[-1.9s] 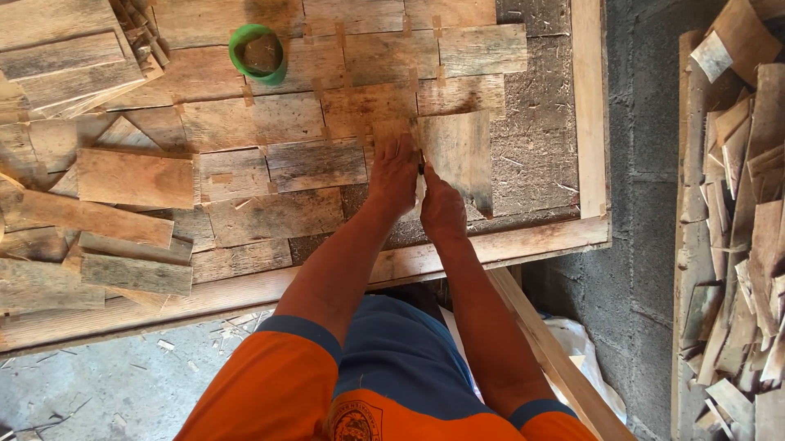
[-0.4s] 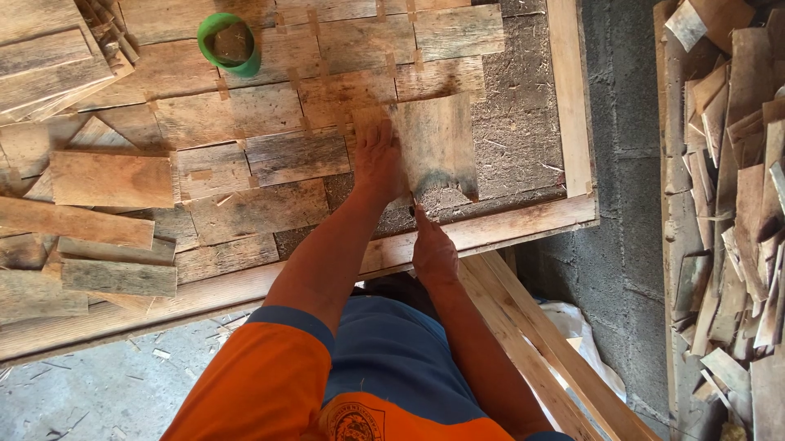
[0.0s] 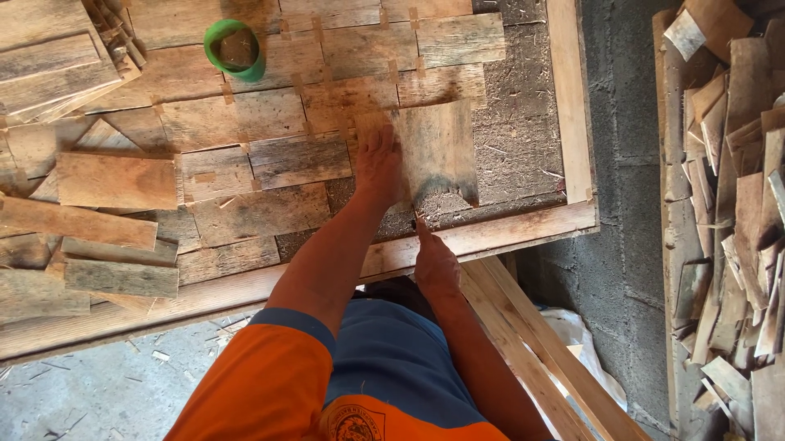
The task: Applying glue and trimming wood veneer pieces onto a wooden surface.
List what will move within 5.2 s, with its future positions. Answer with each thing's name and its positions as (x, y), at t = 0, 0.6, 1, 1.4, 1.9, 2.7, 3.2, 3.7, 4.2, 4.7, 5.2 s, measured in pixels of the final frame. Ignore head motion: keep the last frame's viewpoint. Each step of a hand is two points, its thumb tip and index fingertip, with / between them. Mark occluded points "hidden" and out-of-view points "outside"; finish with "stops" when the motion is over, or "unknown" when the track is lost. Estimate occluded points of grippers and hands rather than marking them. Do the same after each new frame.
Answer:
red utility knife: (417, 225) (419, 170) (405, 126) (405, 128) (405, 130) (413, 172) (416, 194) (415, 194) (420, 226) (420, 194) (415, 190)
left hand: (396, 180)/(391, 139) (395, 185)/(397, 143) (397, 185)/(399, 132) (398, 184)/(400, 133) (400, 190)/(399, 131) (402, 195)/(402, 145) (399, 191)/(400, 147) (397, 188)/(413, 141) stops
right hand: (427, 254)/(423, 220) (424, 187)/(425, 166) (412, 145)/(415, 120) (413, 150)/(415, 122) (416, 150)/(413, 123) (422, 192)/(419, 164) (426, 216)/(422, 188) (425, 218)/(421, 191) (431, 249)/(424, 219) (427, 214)/(428, 189) (423, 214)/(423, 184)

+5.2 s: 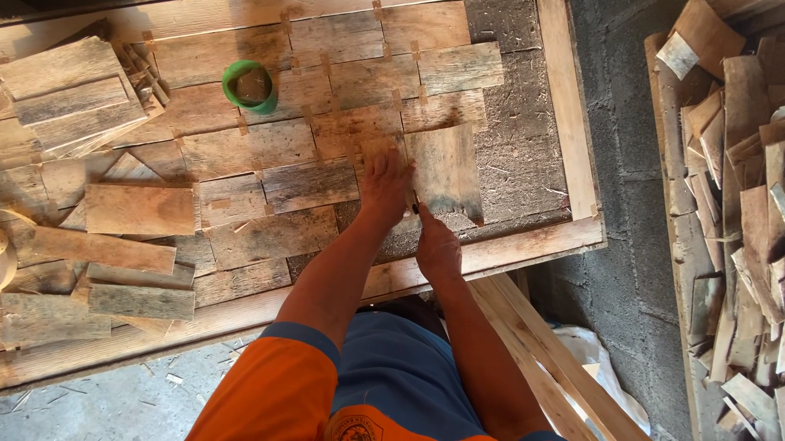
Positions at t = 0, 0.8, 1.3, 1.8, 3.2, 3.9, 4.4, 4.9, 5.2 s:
red utility knife: (416, 208) (414, 208) (423, 245) (431, 250) (511, 184) (512, 196) stops
wide stained veneer sheet with a notched end: (442, 170) (439, 171) (441, 168) (440, 167) (511, 146) stops
tan rectangular veneer piece: (385, 178) (383, 177) (385, 175) (384, 176) (385, 189) (387, 182) (389, 176) (380, 172) (366, 183)
left hand: (401, 205)/(411, 164) (401, 208)/(411, 162) (404, 205)/(412, 161) (401, 208)/(412, 160) (380, 176)/(392, 163) (372, 165)/(383, 132) (376, 140)/(384, 130) (353, 137)/(348, 138) (327, 184)/(319, 180)
right hand: (425, 231)/(424, 203) (423, 237)/(422, 203) (437, 277)/(430, 240) (441, 270)/(434, 247) (505, 192)/(523, 167) (404, 212)/(417, 204) (404, 208)/(419, 200) (417, 197)/(423, 195) (415, 187)/(425, 174)

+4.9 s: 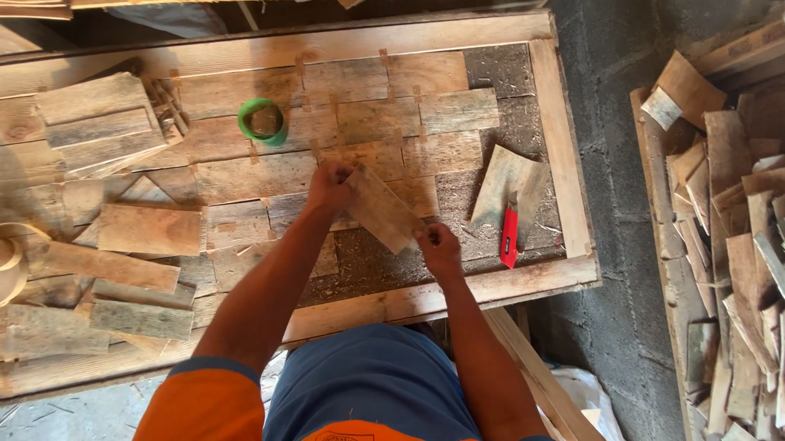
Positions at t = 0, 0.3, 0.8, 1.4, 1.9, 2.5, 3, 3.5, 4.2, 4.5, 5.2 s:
red utility knife: (509, 234) (509, 234) (509, 234) (509, 234) (509, 234) (509, 234) (512, 228) (484, 228) (407, 223) (406, 222) (408, 250)
tan rectangular veneer piece: (381, 209) (368, 219) (363, 227) (359, 228) stops
left hand: (358, 176)/(353, 176) (331, 218)/(323, 213) (331, 227)/(323, 224) (316, 232)/(315, 224) (315, 227)/(312, 215) (387, 243)/(390, 219) (387, 233)/(386, 219) (385, 237)/(385, 222) (389, 238)/(391, 218) (386, 239)/(388, 227) (388, 255)/(390, 237)
right hand: (416, 235)/(422, 233) (414, 225)/(424, 213) (399, 237)/(403, 219) (398, 239)/(400, 219) (397, 243)/(401, 220) (399, 238)/(402, 221) (499, 239)/(524, 229) (464, 233)/(487, 224) (407, 241)/(410, 217) (408, 239)/(408, 215) (411, 270)/(408, 247)

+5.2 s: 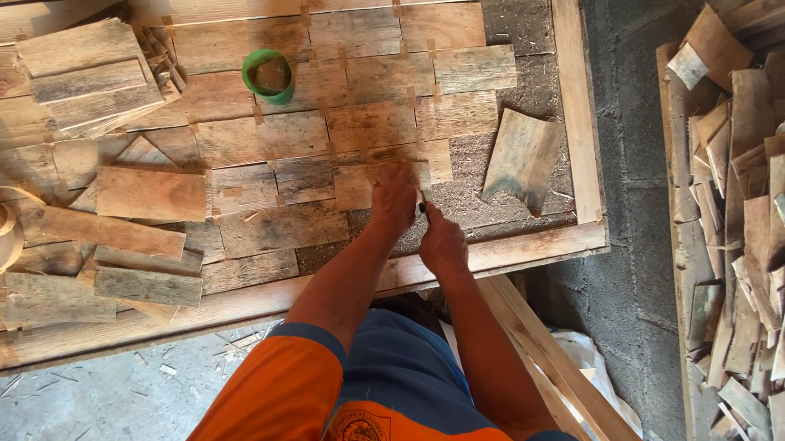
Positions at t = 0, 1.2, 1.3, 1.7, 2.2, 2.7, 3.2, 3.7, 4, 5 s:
red utility knife: (423, 208) (419, 181) (418, 180) (417, 179) (419, 178) (420, 216) (425, 194) (417, 180) (417, 176) (430, 198)
left hand: (405, 212)/(407, 194) (402, 193)/(408, 170) (402, 194)/(408, 171) (402, 193)/(408, 172) (402, 204)/(403, 178) (397, 202)/(401, 194) (399, 193)/(400, 186) (400, 197)/(408, 180) (402, 199)/(404, 187) (400, 200)/(401, 182)
right hand: (431, 225)/(427, 203) (422, 198)/(426, 176) (420, 194)/(424, 173) (420, 194)/(424, 173) (426, 195)/(422, 174) (430, 232)/(424, 211) (428, 214)/(428, 189) (421, 197)/(425, 174) (422, 190)/(423, 170) (434, 220)/(435, 197)

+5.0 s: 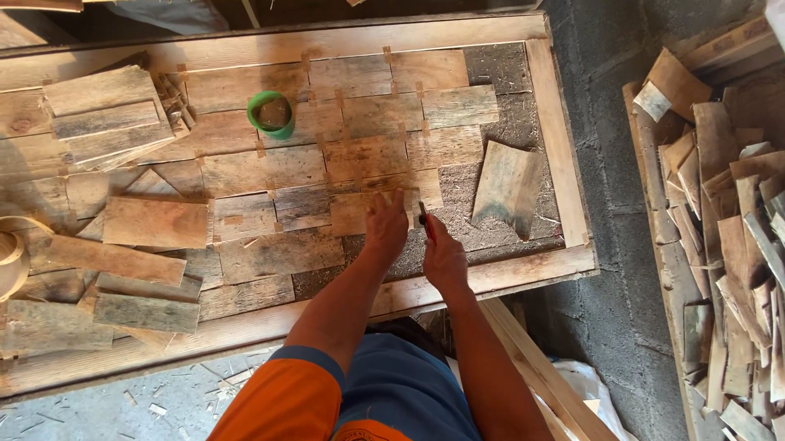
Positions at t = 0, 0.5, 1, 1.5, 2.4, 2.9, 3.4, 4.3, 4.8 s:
red utility knife: (424, 220) (414, 205) (410, 200) (413, 216) (475, 226) stops
wide stained veneer sheet with a notched end: (507, 185) (507, 185) (507, 185) (507, 185) (507, 185) (507, 185) (507, 185) (507, 185) (521, 178)
small veneer offcut: hidden hidden hidden hidden (427, 206) (393, 221) (239, 371) hidden hidden
left hand: (396, 225)/(397, 207) (397, 220)/(401, 199) (395, 223)/(399, 204) (395, 224)/(400, 216) (401, 228)/(396, 200) (390, 226)/(378, 206) (233, 369)/(228, 368) (190, 372)/(171, 397) (303, 277)/(293, 268)
right hand: (429, 241)/(430, 220) (416, 218)/(419, 197) (416, 214)/(417, 190) (422, 232)/(416, 208) (423, 225)/(435, 204) (400, 232)/(398, 227) (346, 273)/(346, 260) (491, 210)/(514, 193) (535, 215)/(541, 215)

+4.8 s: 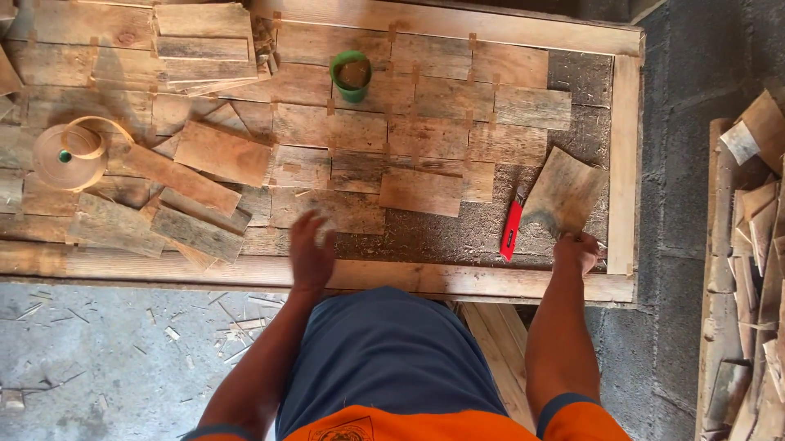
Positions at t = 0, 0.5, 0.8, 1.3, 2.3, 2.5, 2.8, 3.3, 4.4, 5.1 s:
wide stained veneer sheet with a notched end: (563, 194) (558, 193) (558, 193) (558, 193) (558, 193) (558, 193) (558, 193) (550, 192) (436, 186) (454, 188)
tan rectangular veneer piece: (421, 192) (421, 190) (412, 190) (441, 195) (538, 215) (539, 215) (568, 218) (566, 212) (454, 203) (431, 196)
grey-streaked rectangular veneer piece: hidden hidden hidden (400, 196) (302, 154) (230, 165) (217, 166) (222, 159) stops
left hand: (333, 231)/(326, 220) (391, 201)/(405, 164) (385, 201)/(402, 163) (390, 206)/(403, 159) (299, 184)/(293, 184) (240, 190)/(234, 191) (221, 191)/(214, 200) (302, 209)/(287, 207) (412, 213)/(410, 209) (396, 205)/(400, 195)
right hand: (568, 233)/(574, 235) (448, 210)/(453, 183) (432, 194)/(428, 167) (466, 227)/(477, 190) (509, 247)/(560, 227) (515, 244)/(564, 233) (540, 240)/(595, 243) (537, 232)/(594, 232) (441, 235)/(480, 209) (445, 213)/(449, 209)

